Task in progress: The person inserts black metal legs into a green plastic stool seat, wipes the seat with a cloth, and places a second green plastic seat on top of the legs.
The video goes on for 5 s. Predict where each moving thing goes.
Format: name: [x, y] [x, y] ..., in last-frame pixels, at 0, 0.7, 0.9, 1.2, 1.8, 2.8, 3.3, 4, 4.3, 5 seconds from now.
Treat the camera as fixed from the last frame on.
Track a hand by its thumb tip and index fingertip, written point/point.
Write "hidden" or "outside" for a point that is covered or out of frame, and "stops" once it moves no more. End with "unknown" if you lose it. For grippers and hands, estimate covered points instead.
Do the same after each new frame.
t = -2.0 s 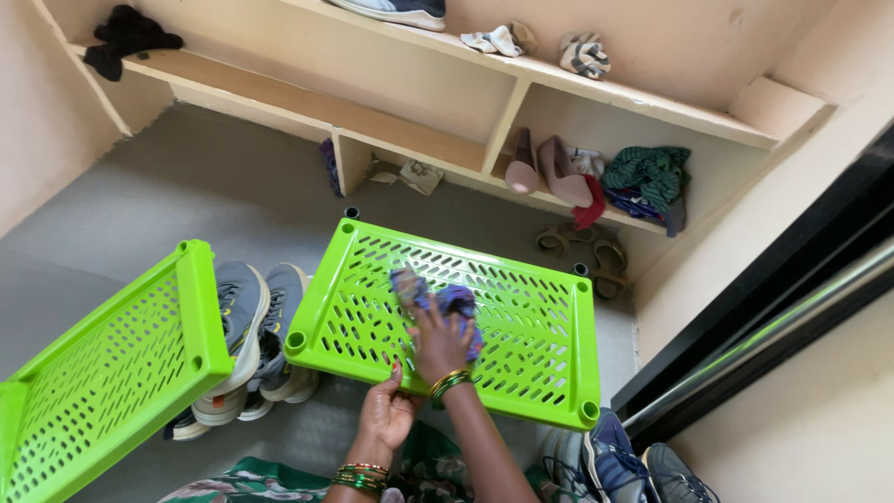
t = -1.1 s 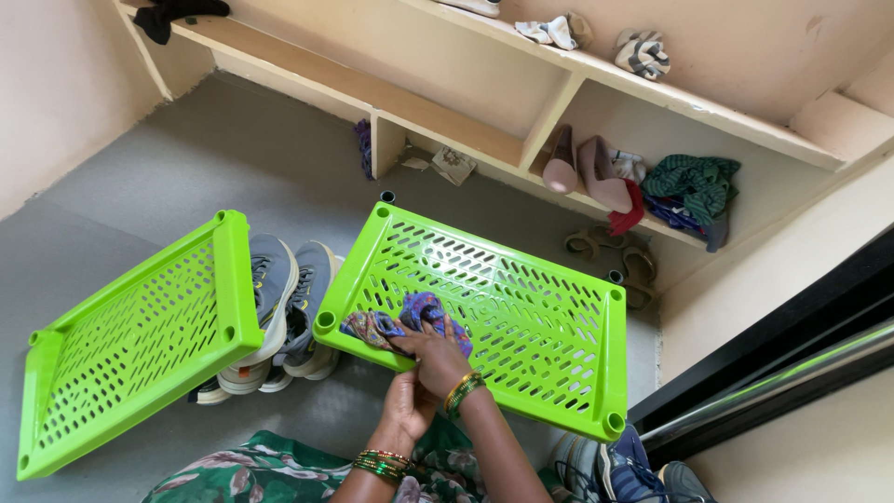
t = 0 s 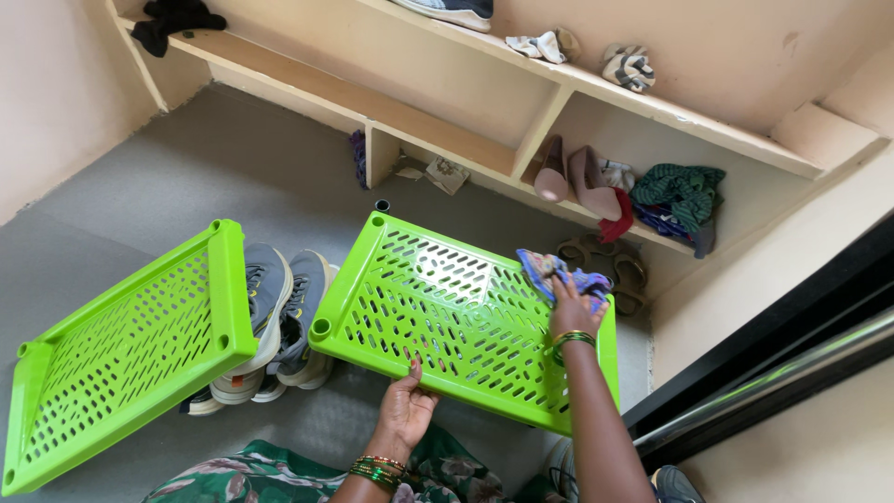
green perforated plastic seat panel: [469, 319] [469, 315] [467, 315] [466, 314] [465, 312] [465, 302] [478, 283] [501, 274] [500, 305] [472, 355]
purple patterned cloth: [562, 279] [600, 355] [601, 377] [603, 363] [561, 356] [609, 360] [622, 386] [636, 416] [642, 422] [661, 360]
left hand: [415, 363]/[420, 350] [413, 361]/[415, 347] [413, 360]/[414, 346] [414, 360]/[416, 346] [415, 359]/[416, 345] [417, 357]/[419, 338] [418, 350]/[423, 328] [424, 343]/[422, 318] [402, 343]/[414, 313] [370, 353]/[401, 342]
right hand: [564, 311]/[555, 278] [587, 388]/[608, 351] [586, 413]/[609, 379] [591, 393]/[612, 363] [538, 379]/[539, 349] [588, 383]/[621, 361] [619, 378]/[631, 361] [634, 401]/[655, 361] [644, 392]/[668, 363] [628, 372]/[645, 347]

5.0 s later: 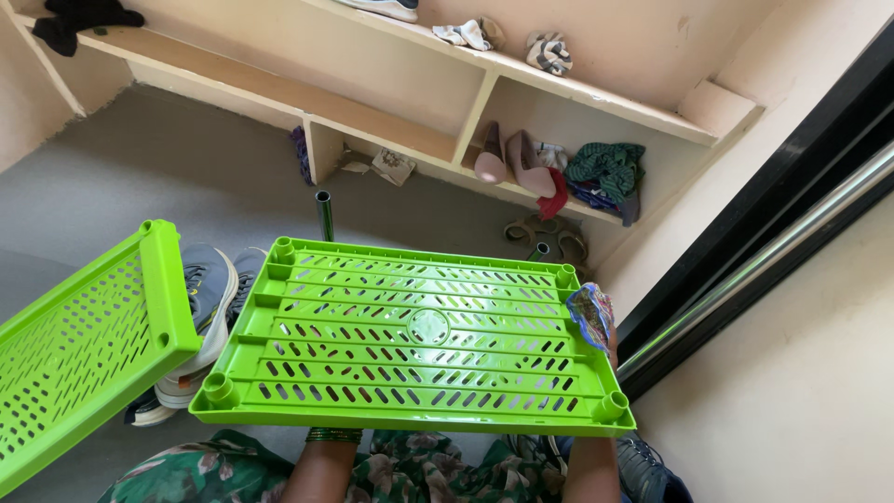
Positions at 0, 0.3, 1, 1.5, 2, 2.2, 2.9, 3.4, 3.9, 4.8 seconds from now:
green perforated plastic seat panel: [425, 331] [421, 332] [424, 319] [428, 299] [425, 299] [426, 300] [433, 305] [434, 305] stops
purple patterned cloth: [592, 316] [595, 335] [587, 338] [583, 333] [579, 328] [493, 366] [430, 374] [434, 369] [410, 363] [303, 325]
left hand: [327, 341]/[357, 327] [326, 338]/[355, 327] [334, 338]/[360, 335] [340, 331]/[350, 320] [361, 343]/[359, 322] [362, 345]/[363, 323] [360, 343]/[363, 337] [341, 333]/[360, 319] [282, 324]/[296, 305] [288, 332]/[308, 315]
right hand: [565, 330]/[579, 306] [598, 350]/[580, 343] [589, 346]/[571, 339] [578, 344]/[570, 335] [575, 346]/[602, 324] [511, 388]/[505, 354] [432, 394]/[410, 363] [416, 377]/[395, 352] [397, 374]/[381, 351] [286, 330]/[298, 312]

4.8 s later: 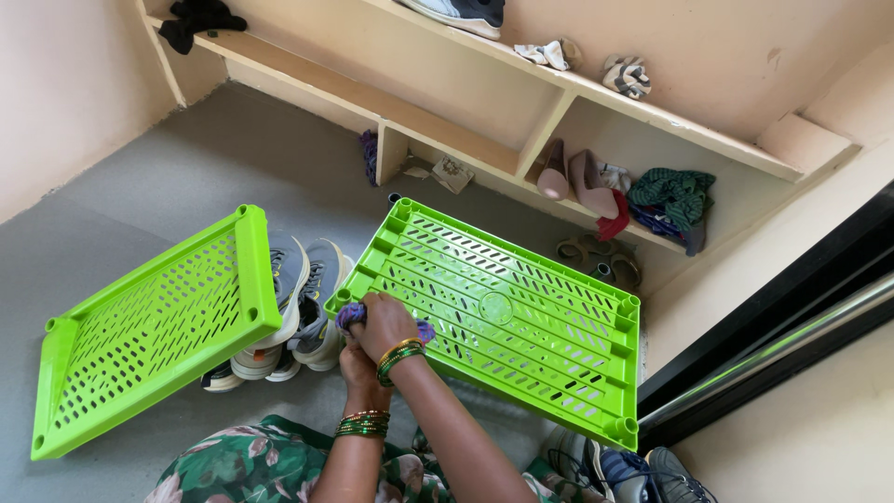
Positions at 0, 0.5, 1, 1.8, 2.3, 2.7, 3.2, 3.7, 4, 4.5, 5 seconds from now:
purple patterned cloth: [370, 320] [408, 348] [457, 370] [500, 382] [549, 365] [483, 328] [546, 370] [460, 334] [405, 316] [374, 293] [368, 299]
left hand: [349, 325]/[369, 311] [360, 325]/[361, 313] [359, 329]/[364, 315] [441, 352]/[437, 345] [446, 358]/[448, 350] [445, 363]/[444, 361] [446, 363]/[450, 354] [447, 362]/[444, 362] [447, 362]/[452, 361] [446, 356]/[454, 345] [450, 361]/[453, 348]
right hand: [354, 322]/[366, 307] [428, 362]/[419, 342] [486, 398]/[477, 375] [524, 414]/[522, 389] [573, 378]/[588, 351] [482, 380]/[469, 340] [565, 394]/[567, 376] [473, 359]/[465, 327] [413, 334]/[401, 303] [378, 312]/[358, 285] [383, 313]/[361, 291]

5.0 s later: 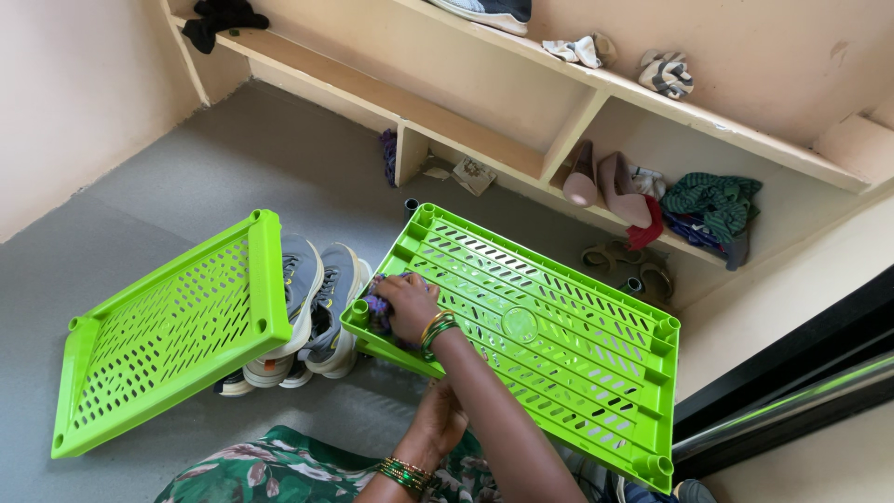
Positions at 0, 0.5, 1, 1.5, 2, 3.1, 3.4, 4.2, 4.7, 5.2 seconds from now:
purple patterned cloth: [383, 303] [399, 271] [399, 257] [399, 255] [452, 267] [509, 328] [517, 347] [526, 382] [623, 382] [621, 381]
left hand: [466, 374]/[469, 360] [468, 372]/[469, 358] [465, 371]/[464, 357] [466, 373]/[466, 357] [469, 378]/[465, 361] [463, 374]/[461, 363] [461, 374]/[458, 363] [454, 374]/[456, 356] [449, 370]/[451, 355] [506, 391]/[509, 385]
right hand: [398, 319]/[376, 295] [408, 292]/[393, 263] [407, 277]/[415, 234] [413, 261]/[410, 231] [470, 289]/[463, 257] [507, 361]/[506, 337] [534, 372]/[519, 351] [539, 419]/[532, 392] [626, 413]/[638, 382] [620, 426]/[629, 390]

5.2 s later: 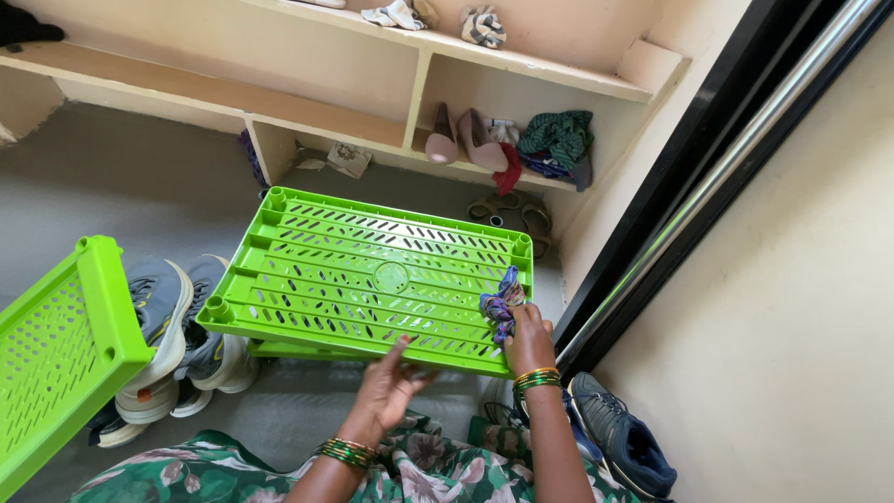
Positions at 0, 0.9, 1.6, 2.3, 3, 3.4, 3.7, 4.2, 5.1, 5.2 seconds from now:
purple patterned cloth: [503, 305] [505, 297] [507, 300] [508, 274] [505, 280] [504, 282] [508, 298] [499, 301] [491, 334] [489, 336]
left hand: [401, 341]/[408, 337] [457, 363]/[459, 352] [456, 361]/[459, 352] [456, 361]/[459, 351] [454, 360]/[457, 349] [453, 360]/[456, 347] stops
right hand: [510, 342]/[510, 310] [510, 323]/[514, 292] [511, 320]/[515, 308] [521, 287]/[514, 271] [520, 296]/[514, 278] [519, 315]/[510, 280] [519, 321]/[510, 306] [517, 328]/[508, 306] [508, 350]/[509, 343] [506, 350]/[507, 344]

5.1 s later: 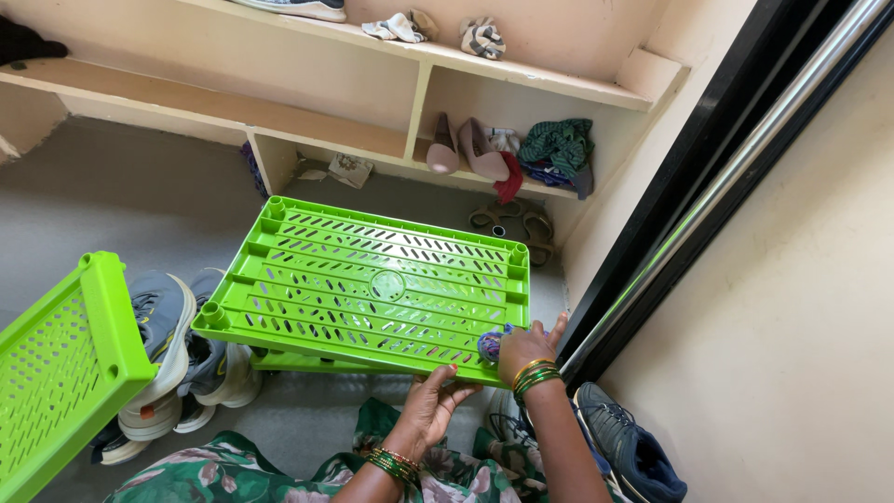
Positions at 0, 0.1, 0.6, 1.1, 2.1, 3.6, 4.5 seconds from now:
purple patterned cloth: [492, 345] [490, 347] [491, 339] [491, 343] [432, 342] [408, 318] [449, 319]
left hand: [452, 368]/[454, 355] [452, 368]/[453, 355] [441, 357]/[447, 350] [418, 350]/[434, 348] [340, 339]/[348, 330] [372, 355]/[374, 355] [370, 355]/[374, 349]
right hand: [510, 361]/[510, 355] [507, 362]/[508, 356] [462, 369]/[461, 359] [470, 374]/[462, 360] [371, 365]/[365, 343] [418, 341]/[415, 333] [463, 331]/[454, 319]

